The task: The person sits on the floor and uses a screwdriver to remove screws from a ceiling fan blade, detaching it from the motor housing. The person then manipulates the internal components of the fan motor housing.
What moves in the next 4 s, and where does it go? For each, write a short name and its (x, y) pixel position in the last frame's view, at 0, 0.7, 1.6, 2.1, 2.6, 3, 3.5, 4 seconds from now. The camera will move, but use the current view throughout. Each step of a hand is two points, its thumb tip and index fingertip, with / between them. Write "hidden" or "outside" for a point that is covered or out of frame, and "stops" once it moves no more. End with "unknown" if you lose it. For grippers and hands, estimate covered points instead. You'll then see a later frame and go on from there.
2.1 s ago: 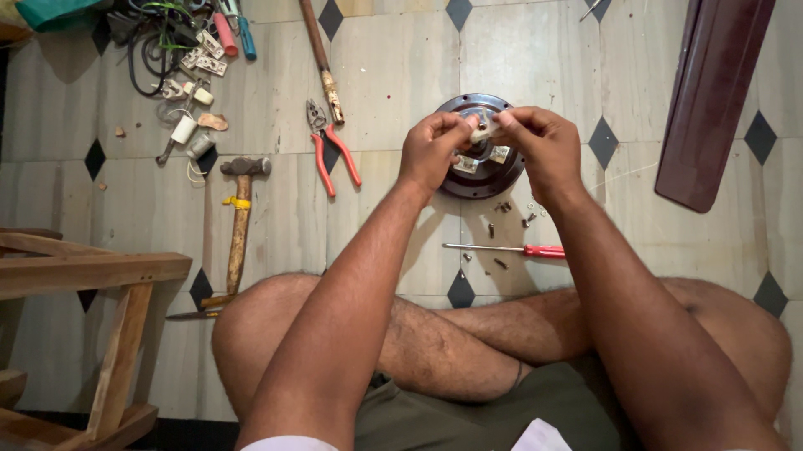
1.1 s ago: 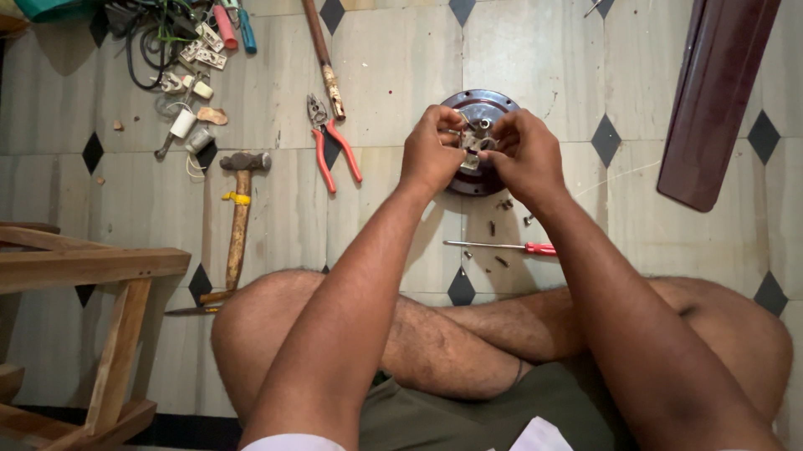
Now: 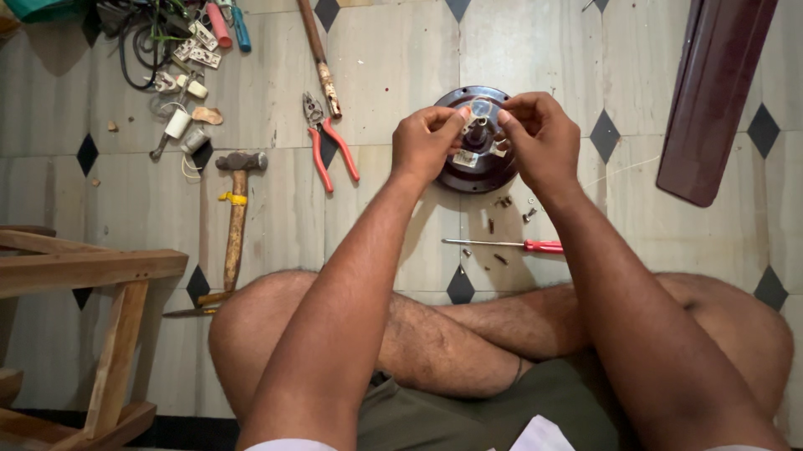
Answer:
small white plastic connector bracket: (481, 115) (476, 118) (473, 128) (470, 123) (472, 115) (466, 120) (472, 127) (468, 141)
left hand: (466, 113)/(464, 121) (470, 136)/(461, 120) (475, 152)/(463, 122) (470, 129)/(459, 108) (453, 108)/(454, 110) (449, 112)/(452, 107) (461, 114)/(459, 119) (459, 133)/(454, 144)
right hand: (501, 115)/(508, 107) (499, 125)/(501, 108) (494, 139)/(486, 113) (493, 136)/(489, 112) (493, 134)/(490, 103) (488, 136)/(486, 123) (487, 131)/(494, 116) (494, 136)/(484, 121)

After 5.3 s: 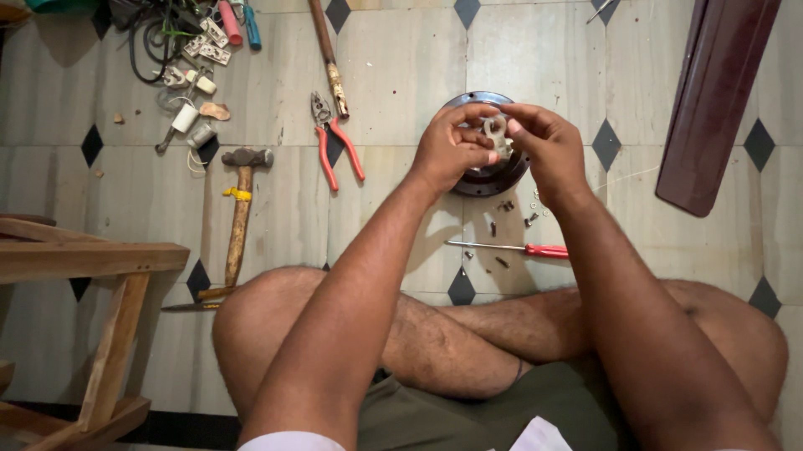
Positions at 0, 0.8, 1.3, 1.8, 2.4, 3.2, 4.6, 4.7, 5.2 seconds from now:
small white plastic connector bracket: (496, 133) (474, 152) (469, 148) (488, 141) (474, 152) (464, 134) (480, 114) (481, 113) (490, 125)
left hand: (492, 159)/(491, 116) (477, 150)/(466, 138) (462, 147)/(469, 130) (473, 138)/(467, 136) (468, 151)/(465, 134) (464, 125)/(444, 144) (463, 142)/(460, 102) (461, 144)/(462, 111) (486, 159)/(483, 111)
right hand: (511, 128)/(506, 111) (468, 174)/(485, 152) (476, 164)/(483, 150) (510, 127)/(510, 134) (489, 152)/(493, 144) (490, 162)/(475, 140) (498, 138)/(500, 118) stops

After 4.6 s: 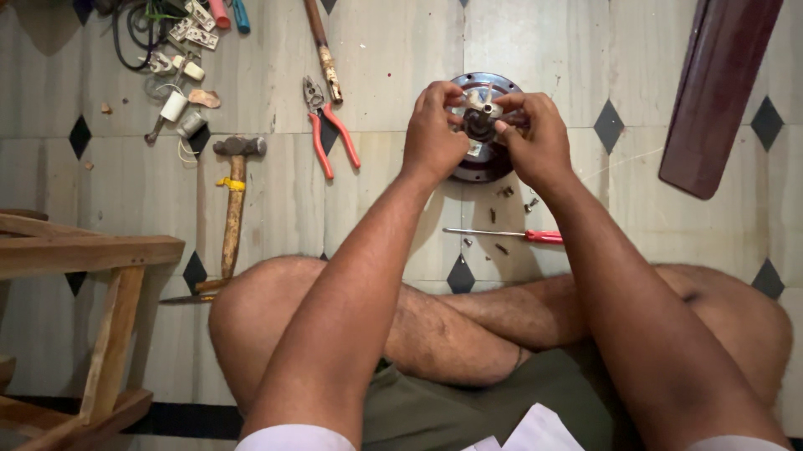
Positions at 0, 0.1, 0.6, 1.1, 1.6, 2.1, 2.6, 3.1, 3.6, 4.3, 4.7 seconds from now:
small white plastic connector bracket: (478, 101) (479, 100) (489, 112) (481, 119) (477, 124) (471, 132) (487, 136) (486, 144) (485, 140) (498, 125) (494, 130)
left hand: (460, 131)/(457, 89) (459, 133)/(459, 99) (485, 149)/(480, 99) (466, 123)/(464, 108) (462, 122)/(463, 109) (467, 119)/(467, 104) (489, 154)/(476, 114) (487, 155)/(479, 127) (489, 147)/(478, 120) (492, 140)/(484, 121) (487, 150)/(492, 127)
right hand: (497, 126)/(499, 105) (497, 123)/(502, 110) (495, 125)/(503, 110) (501, 114)/(498, 105) (492, 118)/(490, 114) (481, 140)/(492, 124) (500, 126)/(504, 111) (493, 123)/(499, 128) (497, 138)/(497, 125) (516, 114)/(517, 102) (509, 131)/(514, 128)

